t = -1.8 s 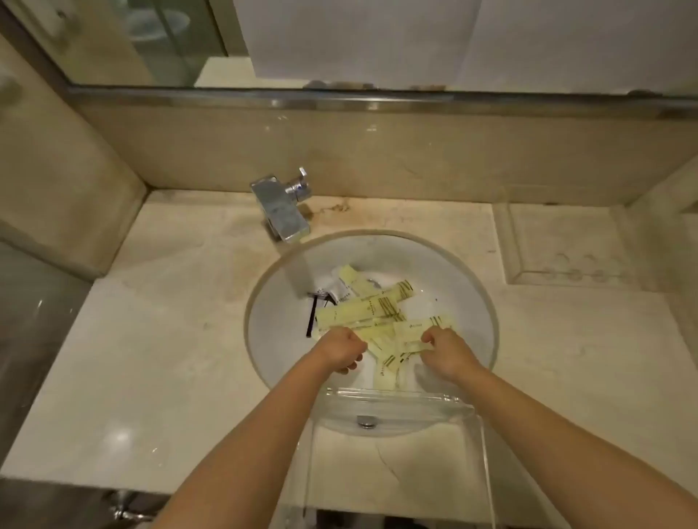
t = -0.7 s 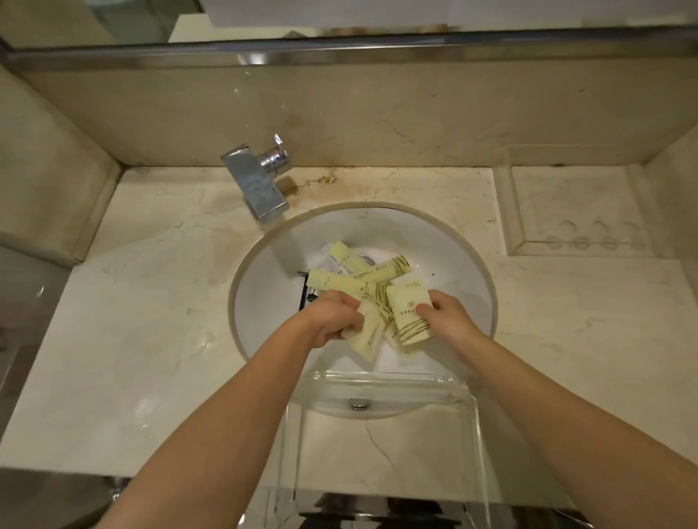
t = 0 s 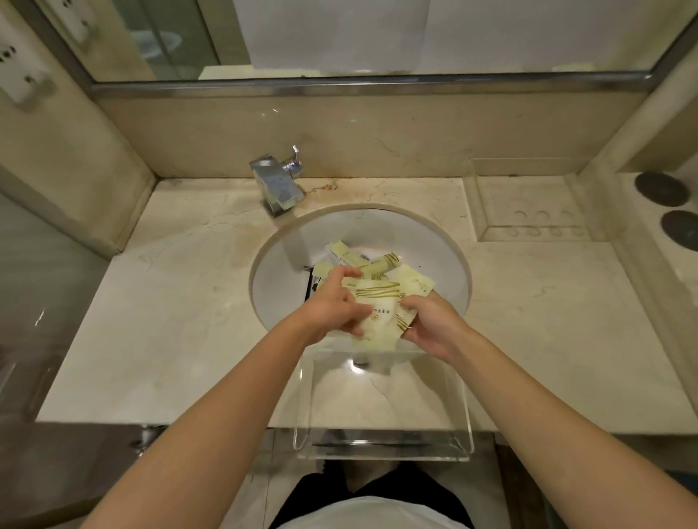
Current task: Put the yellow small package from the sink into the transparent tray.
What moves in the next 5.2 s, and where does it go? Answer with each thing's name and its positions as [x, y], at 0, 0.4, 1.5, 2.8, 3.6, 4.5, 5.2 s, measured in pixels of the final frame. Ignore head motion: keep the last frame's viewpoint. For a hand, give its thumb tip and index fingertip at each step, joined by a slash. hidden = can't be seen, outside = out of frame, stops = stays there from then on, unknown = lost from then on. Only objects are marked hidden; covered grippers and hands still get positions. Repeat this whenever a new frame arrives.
small square yellow packet: [374, 311] [342, 339] [342, 421] [338, 432] stops
small square yellow packet: [411, 289] [405, 322] [409, 420] [411, 431] stops
small square yellow packet: hidden hidden [361, 320] hidden [362, 327] [346, 322] [344, 403]
small square yellow packet: hidden hidden [392, 325] [389, 330] [399, 321] [403, 310] [408, 417]
left hand: [372, 313]/[364, 277] [336, 330]/[327, 323] [350, 398]/[358, 373] [367, 322]/[380, 317] [355, 320]/[356, 312] [328, 313]/[339, 297] [327, 397]/[345, 383]
right hand: [399, 307]/[387, 282] [411, 326]/[415, 306] [392, 392]/[402, 383] [396, 316]/[394, 319] [409, 311]/[410, 310] [397, 297]/[402, 303] [389, 411]/[391, 403]

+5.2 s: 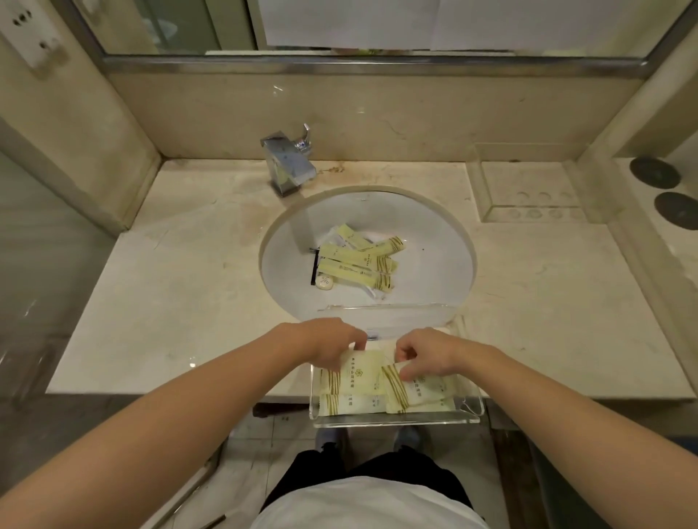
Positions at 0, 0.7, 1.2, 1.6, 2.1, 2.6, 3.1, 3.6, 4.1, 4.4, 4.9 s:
small square yellow packet: [354, 373] [352, 394] stops
long yellow packet: [353, 274] [353, 274] [353, 274] [353, 274] [357, 275] [358, 274] [356, 272] [325, 260] [310, 291] [327, 318] [331, 322]
long yellow packet: [356, 259] [356, 259] [356, 259] [356, 259] [348, 256] [352, 257] [381, 235] [389, 236] [373, 297] [374, 347] [377, 357]
left hand: [340, 364]/[357, 352] [346, 383]/[358, 365] [369, 303]/[364, 296] [346, 267]/[337, 269] [350, 266]/[348, 266] [352, 267]/[352, 263] [353, 247]/[360, 241] [357, 241]/[354, 249] [334, 300]/[336, 295] [343, 334]/[337, 329] [354, 335]/[347, 321]
right hand: [401, 376]/[403, 368] [406, 385]/[404, 370] [384, 310]/[396, 307] [398, 271]/[400, 277] [370, 272]/[369, 266] [368, 273]/[369, 267] [369, 256]/[361, 234] [378, 239]/[373, 236] [408, 286]/[404, 272] [412, 338]/[410, 330] [392, 325]/[400, 321]

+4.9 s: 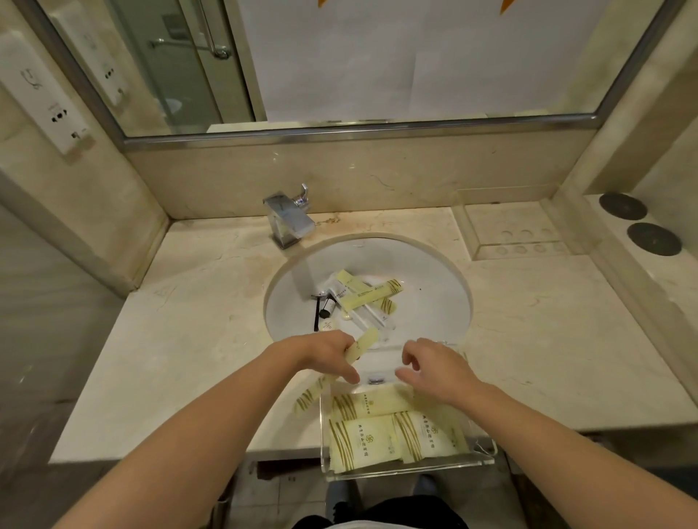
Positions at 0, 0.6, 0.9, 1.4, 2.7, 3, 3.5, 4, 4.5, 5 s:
long yellow packet: [337, 368] [365, 353] [377, 352] [384, 379] stops
long yellow packet: [371, 294] [371, 294] [371, 294] [371, 294] [371, 294] [370, 290] [365, 311] [367, 273] [373, 288] [371, 317]
long yellow packet: [362, 289] [362, 289] [362, 289] [362, 289] [362, 289] [362, 289] [362, 289] [386, 278] [414, 297] [412, 311]
left hand: [361, 379]/[353, 366] [380, 349]/[381, 333] [363, 354]/[369, 337] [348, 381]/[336, 350] [356, 312]/[346, 310] [357, 312]/[353, 307] [351, 317]/[353, 305] [370, 289]/[369, 294] [367, 309]/[365, 300] [359, 326]/[358, 323]
right hand: [397, 367]/[404, 362] [390, 315]/[389, 306] [412, 347]/[418, 343] [415, 367]/[426, 365] [398, 316]/[392, 302] [388, 312]/[379, 286] [384, 317]/[381, 307] [372, 298]/[363, 293] [407, 295]/[399, 299] [415, 300]/[410, 309]

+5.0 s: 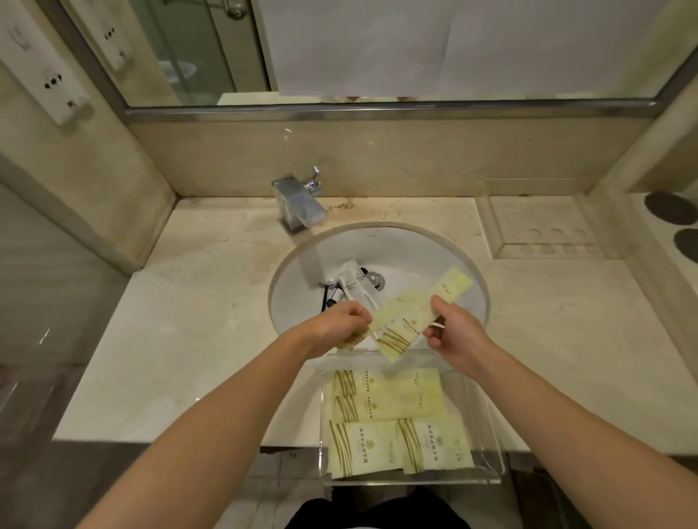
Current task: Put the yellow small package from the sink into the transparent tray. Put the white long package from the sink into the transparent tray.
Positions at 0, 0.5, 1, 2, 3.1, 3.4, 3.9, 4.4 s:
long yellow packet: [380, 319] [384, 378] [390, 402] stops
long yellow packet: [424, 313] [448, 340] [432, 359] [387, 377] stops
long white toothbrush package: [352, 289] [352, 289] [352, 289] [352, 289] [352, 289] [357, 300] [360, 304] [369, 282]
long white toothbrush package: [364, 286] [364, 286] [364, 286] [364, 286] [364, 286] [367, 296] [376, 295] [396, 290]
left hand: [366, 326]/[366, 324] [360, 367]/[368, 362] [357, 392]/[367, 384] [347, 370]/[346, 369] [368, 312]/[361, 311] [369, 317]/[367, 314] [371, 306]/[362, 293] [378, 303]/[382, 290]
right hand: [429, 302]/[422, 312] [465, 326]/[457, 330] [461, 342]/[453, 343] [413, 370]/[429, 361] [382, 325]/[383, 314] [374, 318]/[377, 310] [366, 306]/[374, 305] [383, 286]/[376, 293]

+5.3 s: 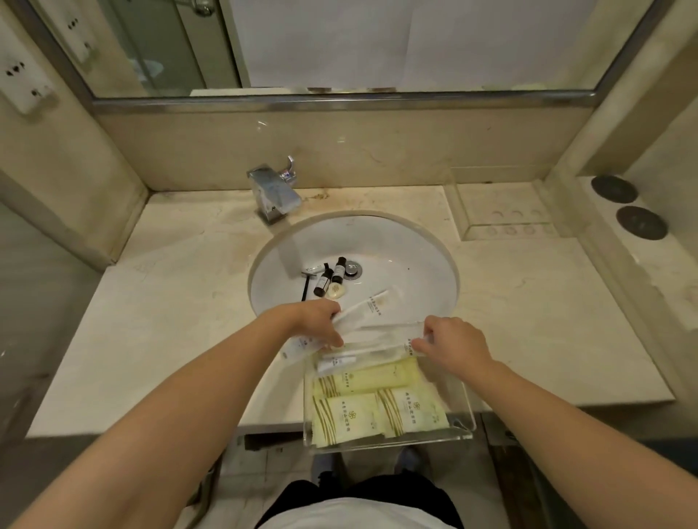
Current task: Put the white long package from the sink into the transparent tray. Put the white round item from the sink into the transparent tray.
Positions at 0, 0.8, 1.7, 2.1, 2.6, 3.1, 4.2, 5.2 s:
long white toothbrush package: [338, 324] [367, 350] [370, 355] [367, 355] stops
long white toothbrush package: [376, 349] hidden [360, 376] stops
round white soap: [315, 304] [315, 304] [315, 304] [315, 304] [315, 304] [315, 304] [318, 294] [334, 324]
round white soap: [336, 290] [336, 290] [336, 290] [336, 290] [336, 290] [336, 290] [344, 291] [359, 323]
left hand: [340, 344]/[338, 328] [345, 358]/[359, 344] [327, 352]/[327, 345] [325, 354]/[323, 343] [306, 305]/[302, 306] [312, 298]/[307, 295] [322, 303]/[317, 292] [330, 327]/[341, 314]
right hand: [416, 339]/[428, 340] [416, 331]/[416, 332] [415, 355]/[421, 338] [405, 347]/[422, 329] [393, 305]/[395, 308] [353, 307]/[351, 300] [341, 293]/[337, 285] [355, 323]/[356, 316]

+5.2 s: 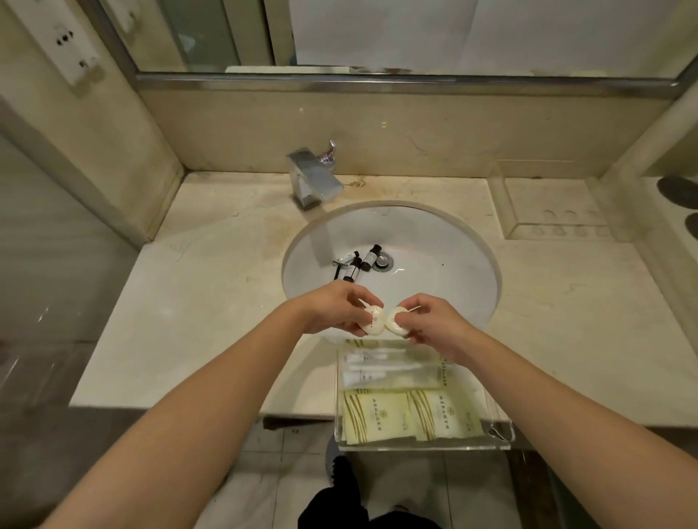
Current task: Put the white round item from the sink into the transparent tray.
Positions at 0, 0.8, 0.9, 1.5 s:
round white soap: [373, 320] [374, 402] stops
round white soap: [398, 321] [396, 402] stops
left hand: [369, 323]/[380, 310] [366, 399]/[366, 388] [366, 397]/[365, 387] [362, 398]/[361, 385]
right hand: [394, 320]/[396, 313] [393, 400]/[401, 389] stops

